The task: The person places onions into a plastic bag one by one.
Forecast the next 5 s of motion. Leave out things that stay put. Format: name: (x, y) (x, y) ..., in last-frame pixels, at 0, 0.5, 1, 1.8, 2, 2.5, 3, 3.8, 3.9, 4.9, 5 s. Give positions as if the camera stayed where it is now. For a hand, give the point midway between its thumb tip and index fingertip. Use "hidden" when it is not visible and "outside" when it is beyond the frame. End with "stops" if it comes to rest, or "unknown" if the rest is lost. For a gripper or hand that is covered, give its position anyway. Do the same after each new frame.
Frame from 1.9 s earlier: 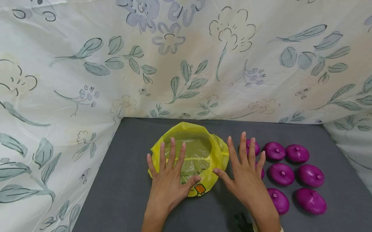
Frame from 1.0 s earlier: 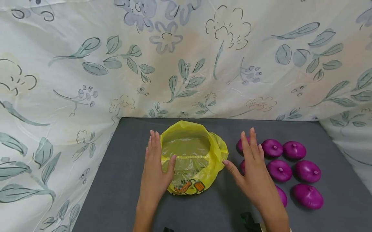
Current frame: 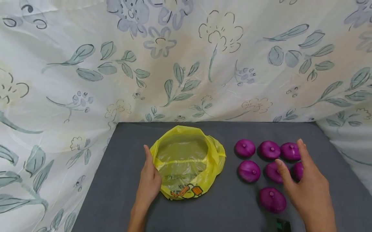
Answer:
purple onion: (306, 197) (306, 197) (306, 197) (303, 194) (304, 195) (305, 180) (288, 163) (245, 143) (241, 142) (207, 139) (203, 139)
right hand: (292, 153) (334, 178) (332, 195) (310, 194) (312, 193) (315, 177) (298, 160) (251, 145) (248, 144) (210, 140) (206, 140)

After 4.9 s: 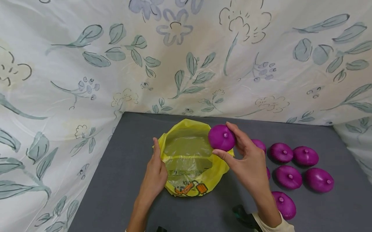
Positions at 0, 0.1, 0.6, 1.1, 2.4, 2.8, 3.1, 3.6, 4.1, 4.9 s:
purple onion: (222, 138) (218, 138) (205, 139) (192, 139) (179, 141) stops
right hand: (223, 139) (218, 139) (206, 140) (191, 139) (175, 140) (174, 140) (173, 139) (173, 140) (175, 139) (186, 124)

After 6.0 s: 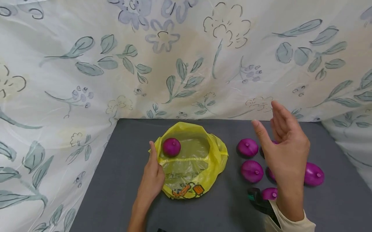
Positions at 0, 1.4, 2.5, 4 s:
purple onion: (313, 175) (313, 175) (313, 175) (320, 162)
right hand: (265, 113) outside (329, 166) (330, 161)

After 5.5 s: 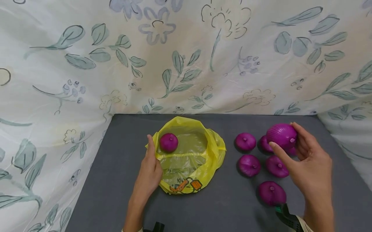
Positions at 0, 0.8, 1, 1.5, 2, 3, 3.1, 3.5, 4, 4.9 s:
purple onion: (282, 137) (241, 127) (230, 126) (211, 127) (196, 131) (188, 137) (188, 138) (186, 140) stops
right hand: (284, 134) (243, 126) (231, 125) (211, 127) (196, 131) (187, 137) (187, 137) (186, 139) stops

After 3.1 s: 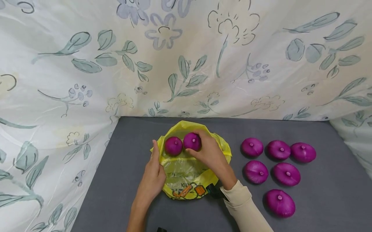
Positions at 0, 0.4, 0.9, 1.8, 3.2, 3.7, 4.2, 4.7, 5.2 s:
right hand: (191, 142) (190, 143) (188, 144) (189, 144) (208, 130) (237, 129) (267, 129) (294, 136) (310, 145)

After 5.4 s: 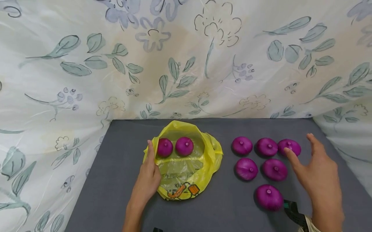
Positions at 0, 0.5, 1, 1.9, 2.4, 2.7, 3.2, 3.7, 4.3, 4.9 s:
purple onion: (274, 169) (274, 169) (274, 169) (274, 169) (275, 168) (277, 166) (276, 161) (265, 153) (239, 145) (219, 142)
right hand: (301, 143) (312, 155) (293, 163) (277, 168) (278, 167) (279, 166) (279, 159) (268, 152) (240, 145) (221, 143)

